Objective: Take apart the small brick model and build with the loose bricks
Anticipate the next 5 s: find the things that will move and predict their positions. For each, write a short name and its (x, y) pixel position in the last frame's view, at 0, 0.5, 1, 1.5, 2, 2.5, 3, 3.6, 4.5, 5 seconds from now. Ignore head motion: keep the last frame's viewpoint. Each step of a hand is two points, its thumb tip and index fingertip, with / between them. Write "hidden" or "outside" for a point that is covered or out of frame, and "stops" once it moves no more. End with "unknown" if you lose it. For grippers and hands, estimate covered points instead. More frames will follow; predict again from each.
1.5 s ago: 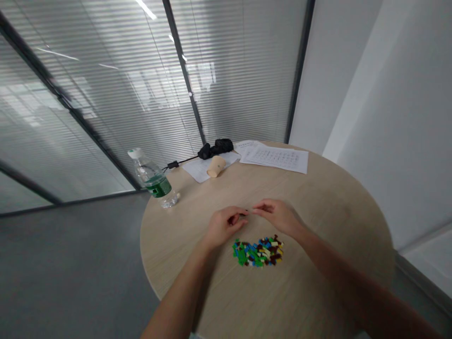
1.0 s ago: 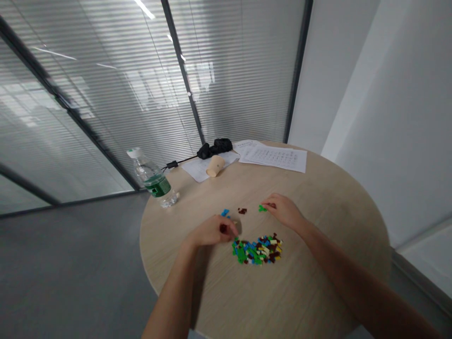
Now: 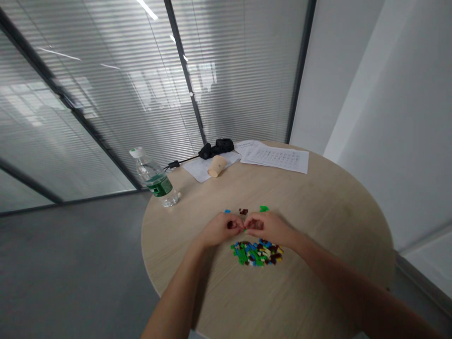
small green brick: (244, 228) (262, 209) hidden hidden hidden hidden hidden hidden hidden hidden
small brown brick: hidden hidden hidden (247, 243) (248, 240) (244, 211) (241, 210) hidden hidden hidden
small blue brick: hidden hidden hidden hidden hidden hidden hidden hidden (254, 241) (249, 218)
left hand: (241, 230)/(243, 235) (243, 235)/(247, 236) (242, 246)/(246, 245) (244, 245)/(245, 246) (246, 241)/(246, 245) (241, 207)/(240, 210) (236, 206)/(236, 207) (239, 212)/(245, 210) (235, 212)/(239, 211) (250, 220)/(249, 220)
right hand: (246, 233)/(244, 231) (265, 212)/(263, 211) (265, 217)/(263, 219) (260, 213)/(261, 216) (258, 216)/(258, 218) (256, 218)/(254, 220) (258, 217)/(255, 219) (256, 241)/(252, 243) (254, 243)/(253, 242) (249, 217)/(252, 217)

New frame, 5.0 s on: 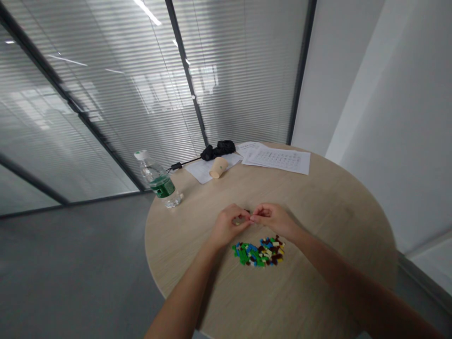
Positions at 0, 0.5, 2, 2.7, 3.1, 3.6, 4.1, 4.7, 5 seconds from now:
small blue brick: (251, 218) (228, 215) hidden hidden hidden hidden hidden hidden hidden
small cream brick: hidden hidden (260, 235) (251, 222) (238, 224) hidden hidden hidden hidden
small brown brick: hidden hidden hidden hidden hidden hidden hidden (261, 241) (255, 224)
left hand: (251, 221)/(250, 221) (225, 213)/(226, 215) (234, 212)/(234, 212) (252, 223)/(250, 224) (233, 225)/(237, 227) (238, 226)/(240, 221) (239, 229)/(241, 235) (239, 220)/(243, 222) (254, 228)/(252, 225)
right hand: (250, 218)/(253, 218) (259, 230)/(258, 230) (263, 234)/(261, 237) (251, 221)/(252, 223) (250, 223)/(248, 222) (256, 226)/(255, 226) (267, 245)/(264, 245) (263, 242)/(263, 244) (254, 225)/(255, 227)

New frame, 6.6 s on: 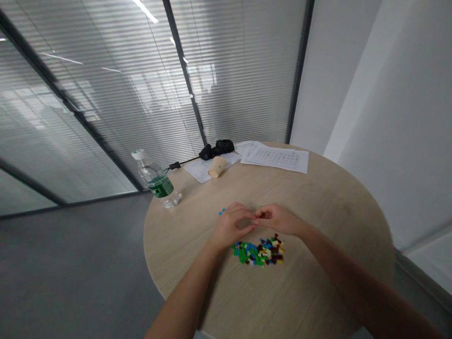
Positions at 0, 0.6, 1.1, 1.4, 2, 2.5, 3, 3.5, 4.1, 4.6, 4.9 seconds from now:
small blue brick: (256, 220) (225, 215) hidden hidden hidden hidden hidden hidden hidden hidden hidden
small blue brick: hidden hidden hidden (261, 239) (251, 219) (226, 212) hidden hidden hidden hidden hidden
small blue brick: hidden hidden hidden hidden hidden hidden (266, 246) (262, 238) (253, 223) (228, 210) (227, 214)
left hand: (257, 226)/(256, 221) (222, 209)/(223, 212) (225, 211)/(226, 212) (234, 211)/(237, 213) (252, 220)/(251, 221) (225, 211)/(227, 211) (225, 209)/(226, 208) (229, 215)/(232, 210) (258, 229)/(255, 221) (231, 208)/(231, 210) (227, 211)/(227, 212)
right hand: (252, 223)/(253, 225) (261, 237)/(263, 237) (262, 238)/(264, 239) (263, 237)/(265, 239) (249, 216)/(252, 226) (268, 240)/(265, 241) (271, 248)/(266, 247) (267, 241)/(265, 243) (253, 224)/(254, 225) (256, 227)/(253, 226) (259, 236)/(257, 236)

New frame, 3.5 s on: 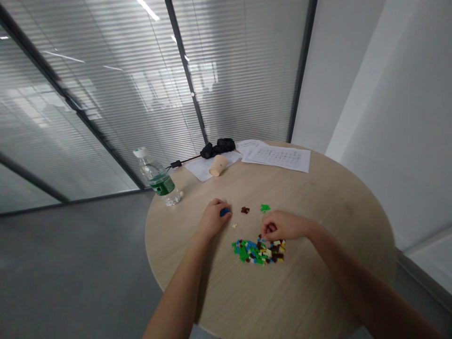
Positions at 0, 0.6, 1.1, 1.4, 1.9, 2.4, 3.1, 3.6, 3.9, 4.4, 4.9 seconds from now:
small blue brick: (263, 236) (254, 222) (229, 209) (228, 212) hidden hidden hidden hidden hidden hidden hidden
small brown brick: hidden (255, 231) (255, 231) (256, 233) (256, 229) (251, 216) (241, 209) hidden hidden hidden hidden
small brown brick: hidden hidden hidden hidden hidden hidden hidden (264, 235) (258, 227) (252, 209) (246, 211)
left hand: (229, 213)/(232, 209) (259, 228)/(256, 219) (232, 206)/(232, 208) (227, 210)/(228, 210) (230, 207)/(230, 208) (253, 219)/(253, 219) (238, 208)/(239, 209) (241, 208)/(242, 209) (247, 211)/(247, 210) (250, 209)/(249, 210) (244, 206)/(245, 207)
right hand: (267, 239)/(266, 241) (254, 223)/(255, 223) (256, 226)/(254, 225) (259, 234)/(257, 235) (259, 229)/(259, 231) (252, 217)/(252, 221) (262, 225)/(262, 228) (270, 236)/(266, 239) (260, 226)/(261, 229) (257, 211)/(256, 216) (257, 214)/(255, 217)

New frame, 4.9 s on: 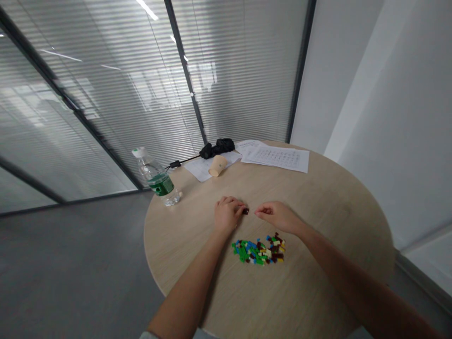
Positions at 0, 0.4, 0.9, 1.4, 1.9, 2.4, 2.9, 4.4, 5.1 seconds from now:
small blue brick: hidden hidden (257, 240) (253, 223) (251, 216) (225, 211) hidden hidden hidden
small blue brick: hidden hidden hidden hidden hidden hidden (266, 229) (247, 212) (227, 210)
left hand: (244, 207)/(244, 207) (241, 203)/(243, 205) (231, 214)/(232, 205) (237, 208)/(238, 203) (252, 217)/(251, 216) (222, 208)/(222, 210) (230, 216)/(229, 205) (245, 210)/(245, 212) (224, 209)/(224, 211)
right hand: (256, 214)/(255, 217) (258, 222)/(256, 224) (261, 239)/(256, 241) (256, 223)/(253, 225) (251, 217)/(250, 221) (269, 236)/(268, 237) (268, 229)/(267, 233) (253, 214)/(247, 214) (269, 237)/(271, 238)

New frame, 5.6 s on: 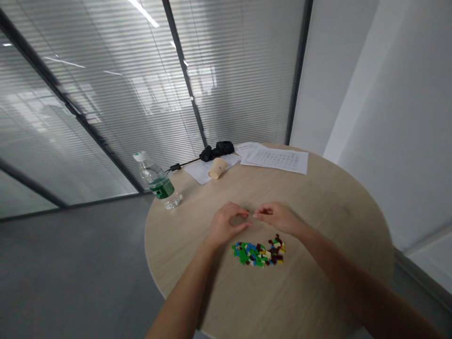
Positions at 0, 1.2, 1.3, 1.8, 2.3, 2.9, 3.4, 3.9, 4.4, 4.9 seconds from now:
small blue brick: (254, 216) (226, 213) (226, 213) hidden hidden hidden hidden hidden hidden hidden
small blue brick: hidden hidden hidden (255, 241) (250, 221) (229, 214) hidden hidden hidden hidden
small blue brick: hidden hidden hidden (249, 246) (249, 246) (249, 246) (250, 245) (250, 227) (245, 217) (228, 212)
left hand: (251, 223)/(249, 217) (223, 210)/(225, 210) (223, 209)/(224, 208) (235, 211)/(237, 211) (254, 225)/(249, 222) (226, 211)/(225, 213) (227, 211)/(225, 212) (242, 213)/(242, 214) (245, 216)/(246, 222) (225, 212)/(224, 213)
right hand: (253, 217)/(255, 222) (254, 243)/(252, 243) (253, 245)/(251, 243) (258, 240)/(258, 243) (250, 222)/(251, 221) (253, 247)/(248, 248) (255, 247)/(250, 246) (252, 229)/(249, 228) (252, 222)/(249, 220) (255, 247)/(255, 247)

